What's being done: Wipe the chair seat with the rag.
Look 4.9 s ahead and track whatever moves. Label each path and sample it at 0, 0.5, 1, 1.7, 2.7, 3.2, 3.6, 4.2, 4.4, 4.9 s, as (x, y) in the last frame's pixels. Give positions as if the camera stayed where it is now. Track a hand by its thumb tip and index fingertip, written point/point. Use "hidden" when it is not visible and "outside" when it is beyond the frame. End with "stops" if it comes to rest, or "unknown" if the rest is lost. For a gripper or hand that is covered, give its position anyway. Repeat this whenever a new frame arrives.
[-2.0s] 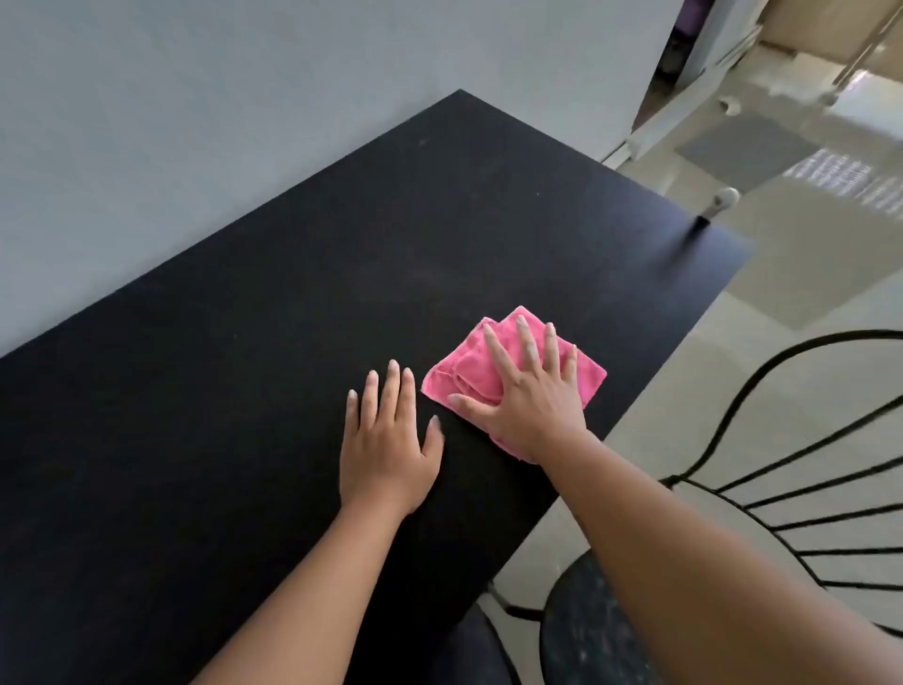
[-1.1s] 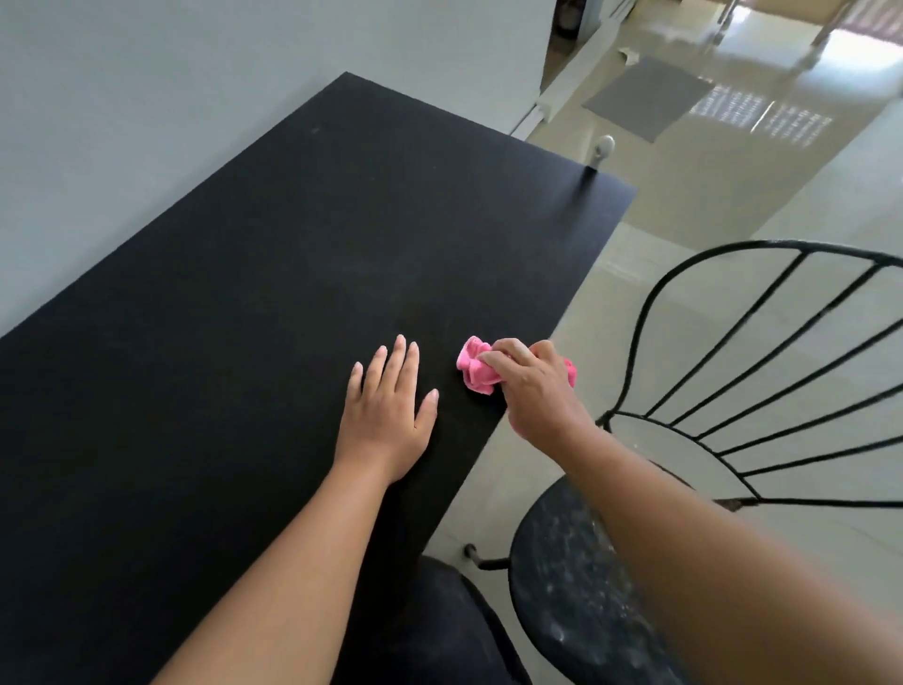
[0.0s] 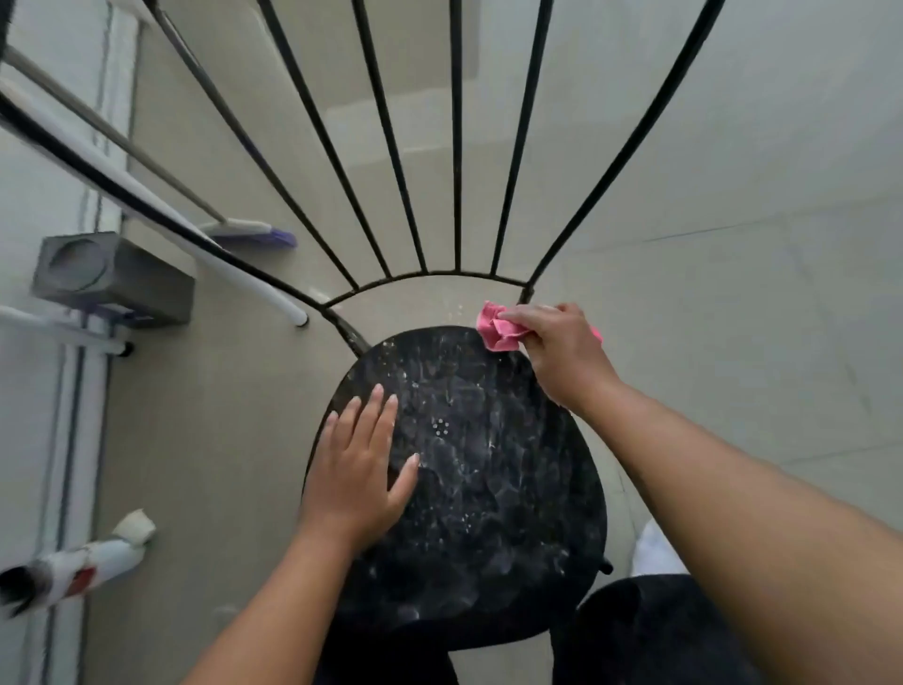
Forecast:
pink rag: (533, 329) (521, 349) (561, 436) (563, 539) (502, 362) (529, 545) (529, 526) (505, 580) (537, 470) (481, 463)
left hand: (416, 458)/(390, 401) (428, 473)/(403, 421) (429, 472)/(401, 415) (428, 473)/(404, 416) (431, 473)/(405, 416) (427, 475)/(405, 419) (409, 497)/(387, 442) (408, 502)/(388, 442) (402, 496)/(388, 441) (395, 494)/(388, 440)
right hand: (529, 329)/(503, 311) (519, 349)/(496, 339) (557, 438)/(531, 425) (549, 545)/(535, 522) (492, 363)/(471, 356) (513, 552)/(494, 535) (507, 507)/(504, 500) (485, 608)/(463, 562) (503, 476)/(512, 426) (448, 477)/(448, 428)

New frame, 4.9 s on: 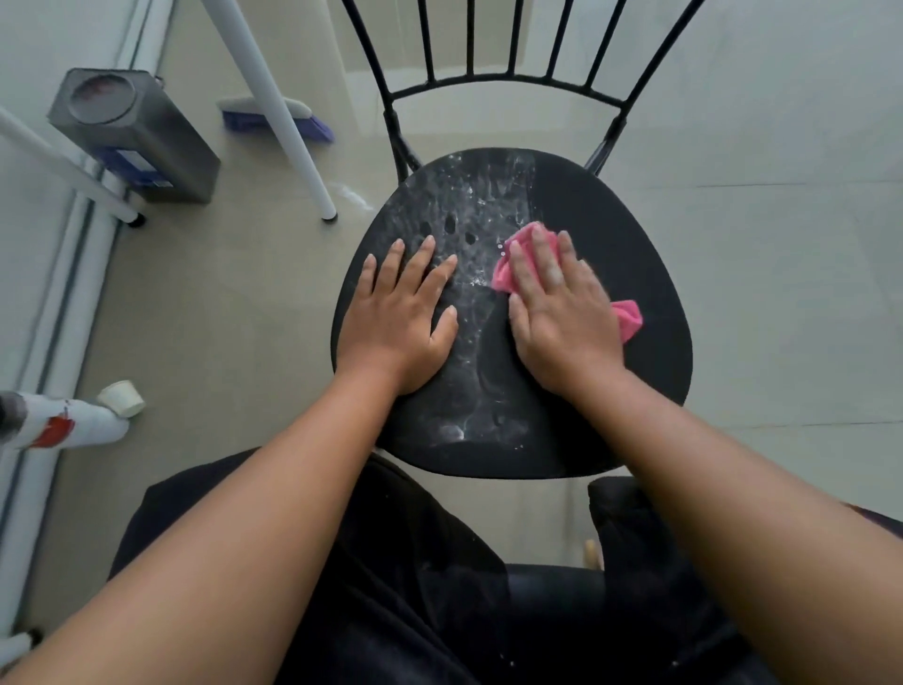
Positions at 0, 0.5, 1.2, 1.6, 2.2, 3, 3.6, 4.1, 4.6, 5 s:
pink rag: (556, 282) (545, 258) (574, 213) (576, 238) (578, 211) (600, 342) (591, 308) (511, 377) (495, 389) (465, 301)
left hand: (451, 308)/(447, 254) (452, 309)/(448, 252) (454, 310)/(446, 249) (454, 310)/(445, 248) (454, 307)/(443, 247) (451, 304)/(444, 247) (446, 301)/(443, 248) (452, 299)/(448, 253) (544, 421)/(533, 361) (522, 326)/(503, 262)
right hand: (515, 295)/(521, 242) (509, 266)/(515, 218) (545, 223)/(534, 178) (543, 258)/(521, 215) (542, 214)/(542, 165) (571, 377)/(542, 322) (555, 327)/(545, 268) (544, 327)/(523, 282) (586, 307)/(584, 265) (585, 308)/(586, 263)

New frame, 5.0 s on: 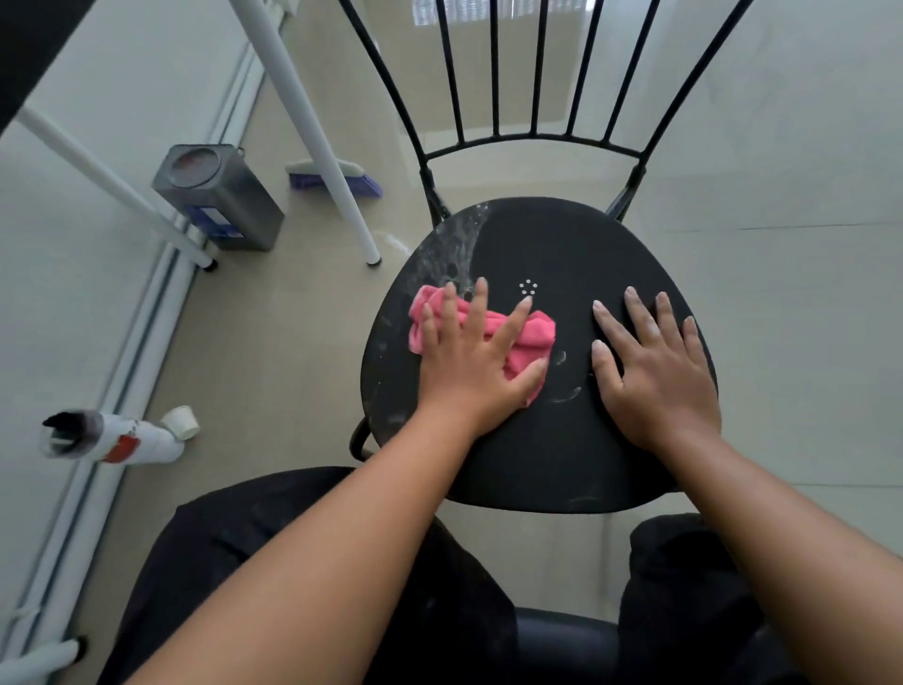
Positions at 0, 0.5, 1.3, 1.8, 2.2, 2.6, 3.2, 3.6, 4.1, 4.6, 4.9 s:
pink rag: (483, 336) (503, 349) (545, 427) (532, 320) (429, 382) (467, 236) (510, 243) (464, 236) (467, 349) (503, 331) (439, 367)
left hand: (539, 361)/(521, 300) (561, 367)/(542, 305) (596, 484)/(589, 410) (593, 346)/(571, 289) (493, 394)/(449, 328) (520, 247)/(480, 202) (557, 255)/(522, 205) (494, 236)/(456, 207) (513, 365)/(475, 308) (548, 356)/(525, 299) (484, 391)/(448, 321)
right hand: (600, 345)/(604, 302) (663, 330)/(647, 297) (611, 336)/(613, 296) (610, 336)/(615, 296) (600, 342)/(614, 298) stops

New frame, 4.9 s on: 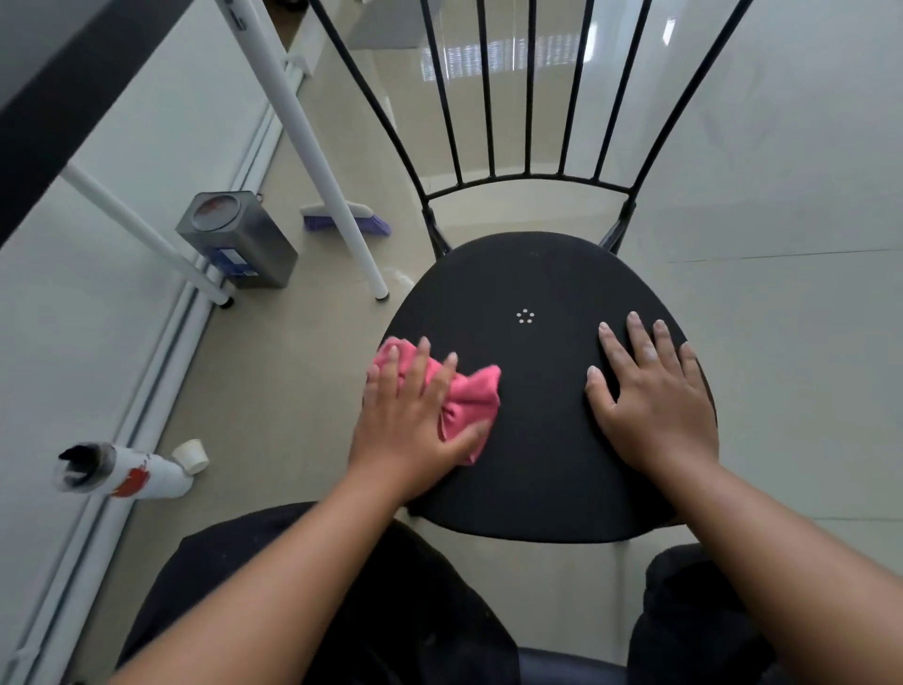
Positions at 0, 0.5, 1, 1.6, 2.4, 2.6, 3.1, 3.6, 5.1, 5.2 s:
pink rag: (437, 395) (570, 280) (486, 415) (451, 318) (468, 271) (461, 384) (487, 467) (669, 354) (543, 316) (592, 284)
left hand: (482, 419)/(448, 351) (599, 305)/(597, 259) (533, 452)/(512, 384) (498, 334)/(458, 286) (510, 287)/(469, 243) (515, 410)/(471, 348) (425, 378)/(412, 339) (442, 374)/(429, 331) stops
right hand: (595, 367)/(609, 322) (609, 363)/(647, 323) (610, 364)/(647, 324) (607, 363)/(645, 324) (608, 366)/(645, 325) (607, 363)/(644, 323) (491, 432)/(498, 380) (640, 357)/(651, 316) (524, 335)/(506, 300) (567, 294)/(560, 258)

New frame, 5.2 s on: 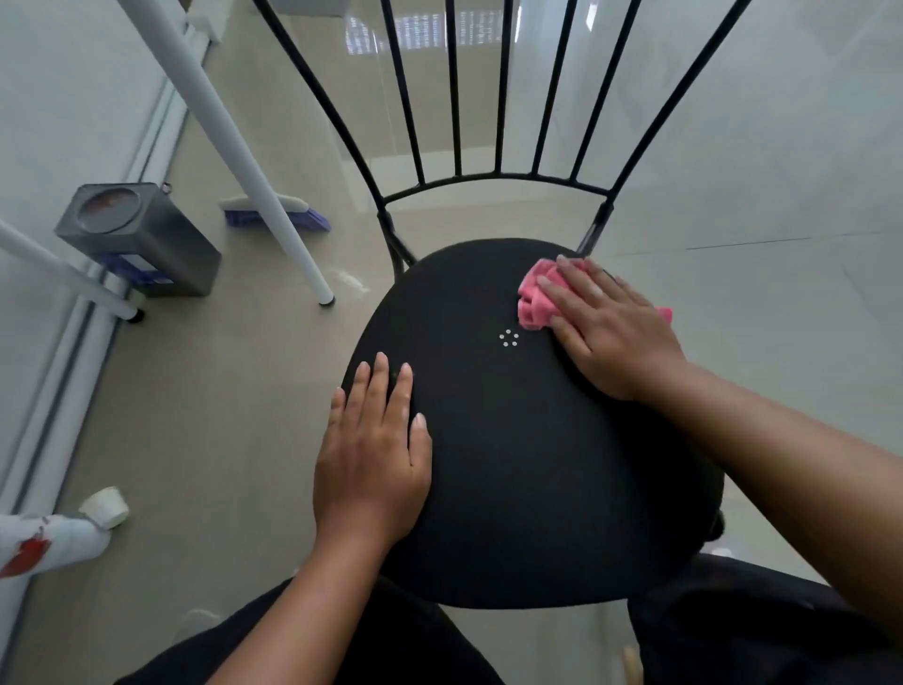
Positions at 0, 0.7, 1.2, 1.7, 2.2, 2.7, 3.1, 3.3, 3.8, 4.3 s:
pink rag: (581, 301) (630, 326) (469, 356) (511, 360) (504, 422) (402, 423) (414, 491) (416, 337) (474, 536) (475, 521)
left hand: (416, 416)/(400, 364) (416, 415)/(399, 361) (404, 409)/(370, 359) (402, 408)/(368, 358) (530, 436)/(511, 368) (477, 424)/(427, 366) (494, 483)/(431, 413) (485, 336)/(441, 282) (562, 555)/(508, 464) (404, 393)/(400, 349)
right hand: (556, 314)/(544, 271) (596, 329)/(603, 286) (448, 381)/(419, 342) (477, 366)/(485, 316) (598, 378)/(588, 341) (592, 376)/(584, 331) (591, 377)/(587, 331) (591, 377)/(587, 330) (595, 376)/(587, 337) (433, 542)/(422, 465)

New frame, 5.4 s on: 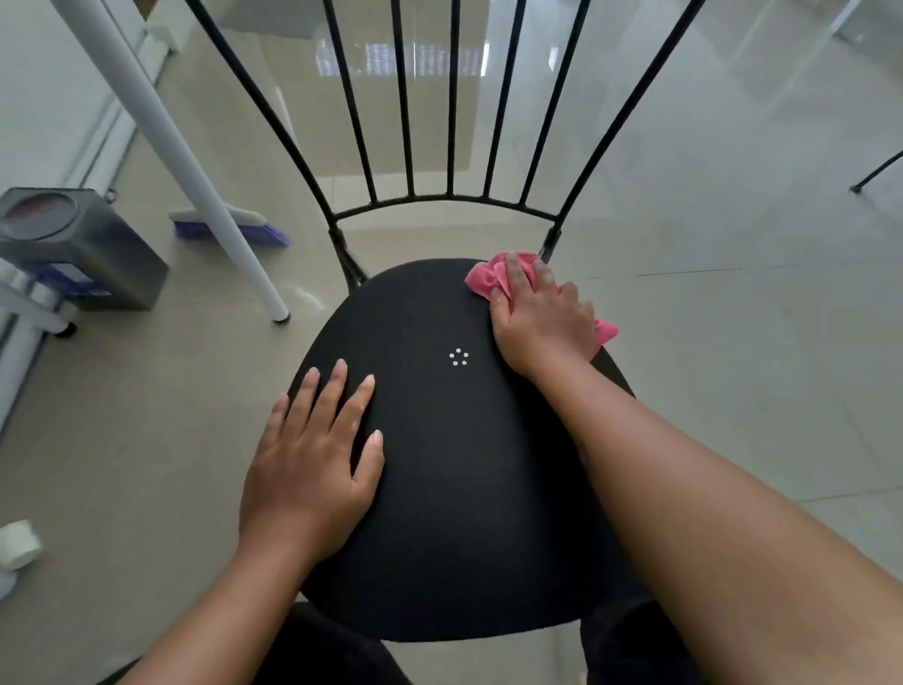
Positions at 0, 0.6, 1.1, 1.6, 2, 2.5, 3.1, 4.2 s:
pink rag: (533, 297) (572, 442) (565, 376) (432, 429) (384, 399) (416, 409) (474, 466) (442, 399)
black metal chair: (459, 350) (477, 501) (475, 487) stops
left hand: (373, 433)/(365, 374) (413, 550)/(379, 492) (419, 538)/(386, 467) (364, 546)/(298, 497) (365, 546)/(304, 500) (366, 539)/(305, 476) (363, 542)/(332, 473) (363, 541)/(353, 480)
right hand: (501, 290)/(513, 256) (536, 449)/(541, 394) (559, 379)/(552, 368) (383, 454)/(383, 390) (333, 407)/(338, 359) (390, 451)/(369, 400) (434, 522)/(431, 447) (445, 397)/(422, 363)

